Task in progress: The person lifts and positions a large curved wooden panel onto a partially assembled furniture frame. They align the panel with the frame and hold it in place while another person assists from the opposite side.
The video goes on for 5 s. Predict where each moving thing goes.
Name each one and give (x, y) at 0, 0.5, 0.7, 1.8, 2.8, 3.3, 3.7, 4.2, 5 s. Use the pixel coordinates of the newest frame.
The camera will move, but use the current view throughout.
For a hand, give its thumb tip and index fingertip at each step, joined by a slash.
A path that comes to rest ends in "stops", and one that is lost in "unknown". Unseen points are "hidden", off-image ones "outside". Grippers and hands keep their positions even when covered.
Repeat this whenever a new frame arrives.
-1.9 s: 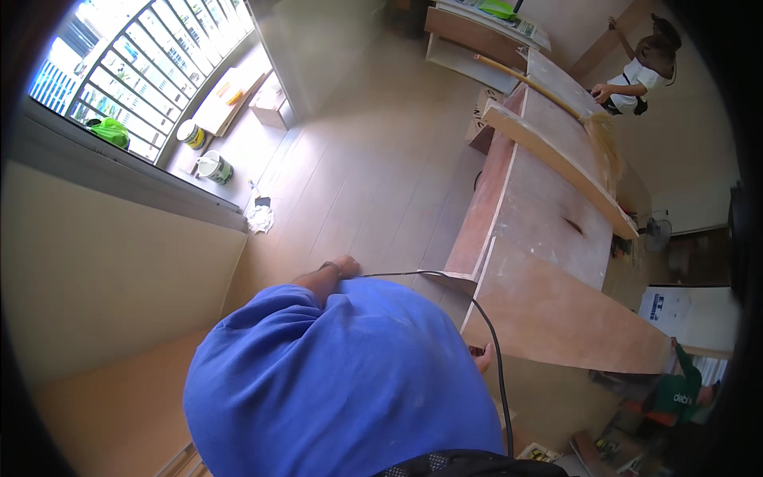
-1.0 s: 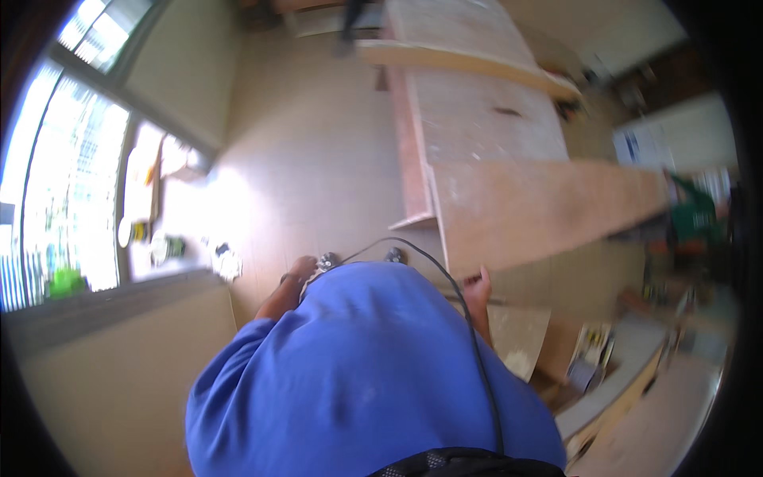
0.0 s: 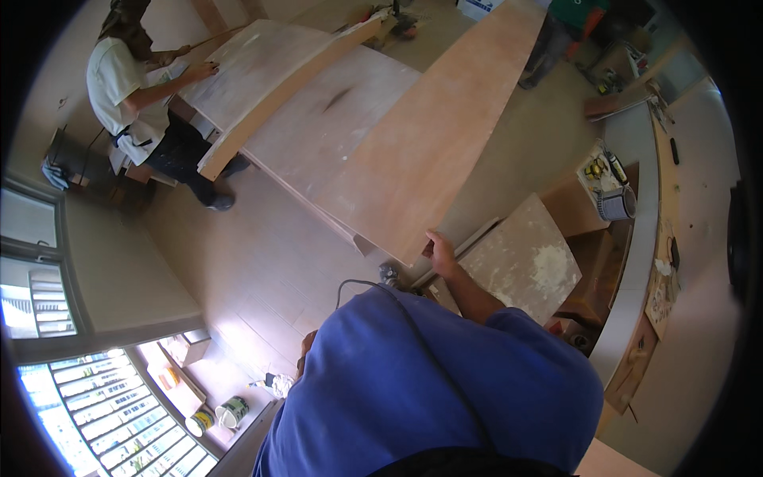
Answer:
long light-brown plywood panel: (451, 124) (442, 126) (447, 125) (447, 126) (465, 82) (466, 58) (459, 58) (441, 37) (431, 39)
left hand: (321, 332)/(319, 332) (323, 334)/(321, 334) (323, 333)/(320, 333) (327, 336)/(324, 335) (314, 322)/(313, 319) (315, 249)/(315, 247) (438, 135)/(436, 126) (428, 110)/(421, 100) (404, 139)/(400, 135)
right hand: (429, 233)/(426, 235) (429, 232)/(428, 234) (431, 232)/(429, 235) (431, 232)/(430, 236) (462, 154)/(461, 157) (476, 120)/(476, 126) (477, 87)/(475, 93) (447, 68)/(448, 73) (452, 52)/(451, 61)

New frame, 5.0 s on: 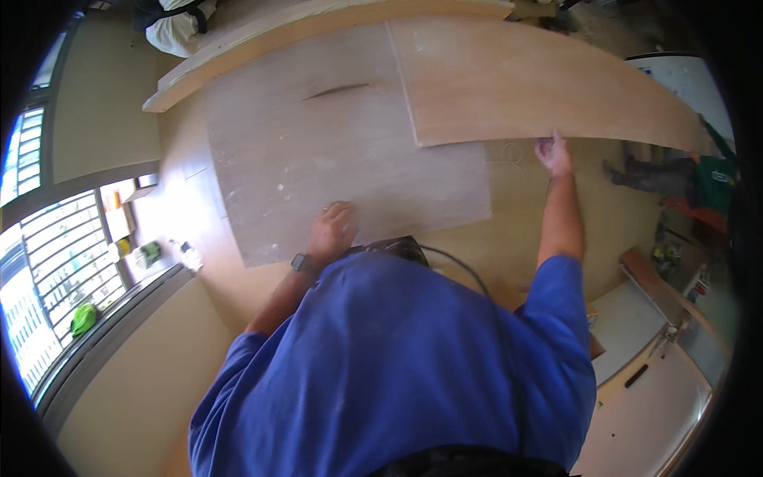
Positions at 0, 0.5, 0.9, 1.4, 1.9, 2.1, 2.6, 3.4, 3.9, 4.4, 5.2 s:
long light-brown plywood panel: (554, 86) (547, 80) (542, 78) (528, 79) (522, 82) (517, 80) (499, 83) (468, 81) (458, 82) (438, 84) (396, 89)
left hand: (354, 220)/(356, 209) (427, 160)/(423, 145) (423, 150)/(426, 138) (421, 156)/(425, 143) (407, 157)/(411, 145) (397, 158)/(403, 146) (385, 162)/(390, 149) (361, 167)/(364, 154) (335, 172)/(339, 159) (318, 178)/(322, 164) (285, 185)/(289, 172)
right hand: (559, 125)/(550, 129) (594, 125)/(580, 120) (594, 118)/(583, 108) (610, 123)/(601, 118) (606, 122)/(599, 119) (604, 121)/(598, 119) (600, 122)/(592, 117) unknown

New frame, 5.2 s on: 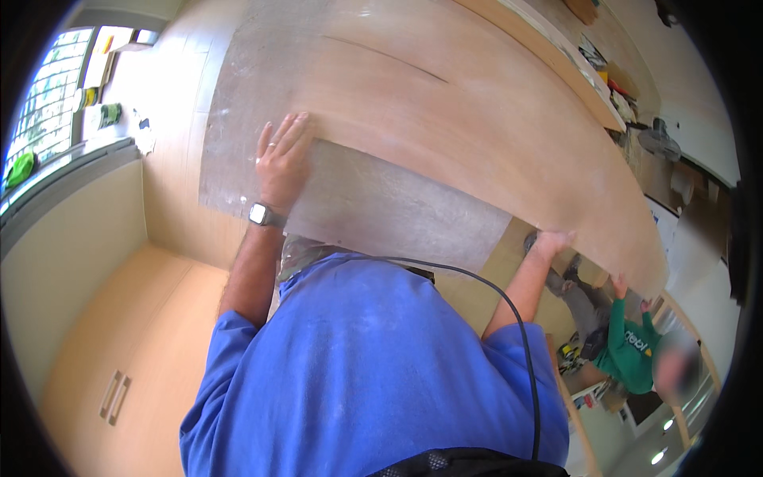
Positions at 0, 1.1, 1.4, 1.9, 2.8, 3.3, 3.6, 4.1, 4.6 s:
long light-brown plywood panel: (477, 113) (472, 115) (463, 105) (422, 87) (422, 85) (416, 80) (417, 86) (396, 76) (354, 64)
right hand: (578, 229)/(569, 212) (588, 238)/(578, 227) (582, 232)/(571, 220) (567, 218)/(555, 207) (579, 232)/(571, 223) (571, 225)/(566, 218) (568, 229)/(561, 220) (559, 221)/(547, 215) (543, 211)/(530, 212)

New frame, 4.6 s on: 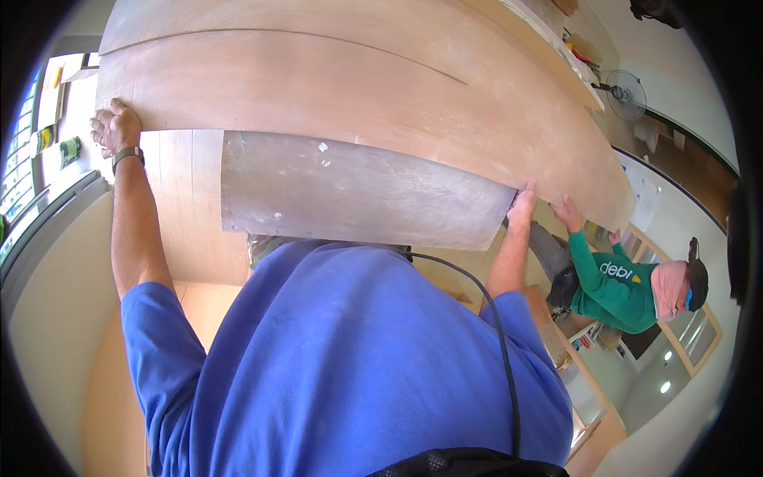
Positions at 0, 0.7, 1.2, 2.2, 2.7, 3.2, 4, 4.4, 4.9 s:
long light-brown plywood panel: (376, 66) (342, 55) (347, 47) (348, 53) (337, 52) (340, 51) (429, 80) (403, 63) (367, 56)
left hand: (112, 100)/(94, 109) (86, 104)/(73, 116) (82, 109)/(79, 137) (71, 111)/(78, 120) (69, 130)/(62, 124) (58, 120)/(66, 132) (101, 117)/(88, 106) (91, 119)/(87, 115) (76, 132)/(71, 119)
right hand: (533, 181)/(520, 182) (399, 143)/(442, 139) (382, 150)/(430, 139) (518, 178)/(526, 177) (503, 170)/(517, 179) (494, 166)/(513, 173) (490, 160)/(509, 171) (526, 175)/(533, 177) (513, 170)/(529, 178)

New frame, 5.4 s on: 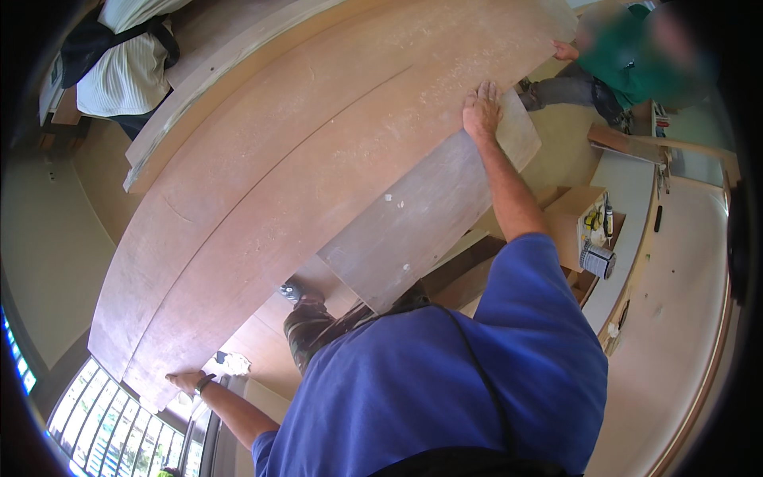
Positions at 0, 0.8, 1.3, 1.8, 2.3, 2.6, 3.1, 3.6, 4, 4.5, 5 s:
long light-brown plywood panel: (312, 141) (302, 152) (360, 95) (324, 132) (311, 139) (312, 132) (368, 95) (384, 166) (371, 232) (350, 270) (348, 278)
left hand: (187, 371)/(167, 375) (193, 365)/(169, 366) (205, 337)/(187, 337) (203, 340)/(183, 348) (212, 344)/(189, 347) (213, 333)/(191, 336) (196, 311)/(199, 301) (237, 355)/(244, 340) (291, 372)/(308, 360) (291, 425)/(301, 414) (198, 410)/(206, 410)

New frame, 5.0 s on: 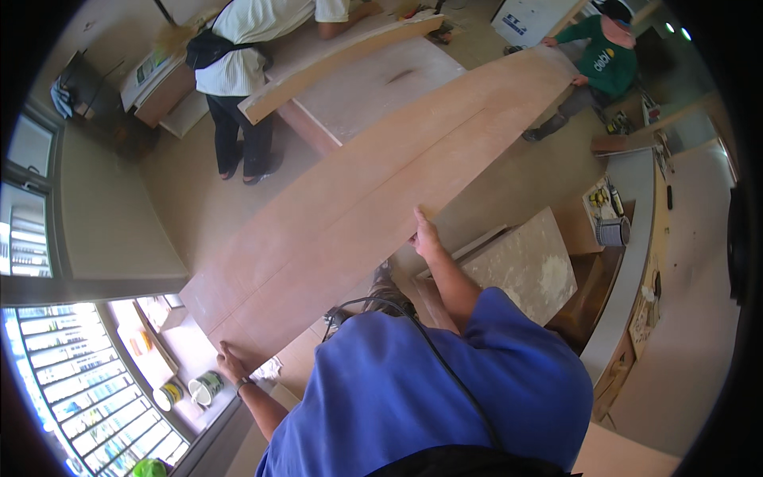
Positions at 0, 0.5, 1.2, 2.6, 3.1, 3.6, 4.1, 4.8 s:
long light-brown plywood panel: (381, 188) (367, 211) (348, 221) (351, 212) (351, 214) (367, 201) (375, 193) (368, 195)
right hand: (416, 208)/(410, 213) (388, 244)/(385, 251) stops

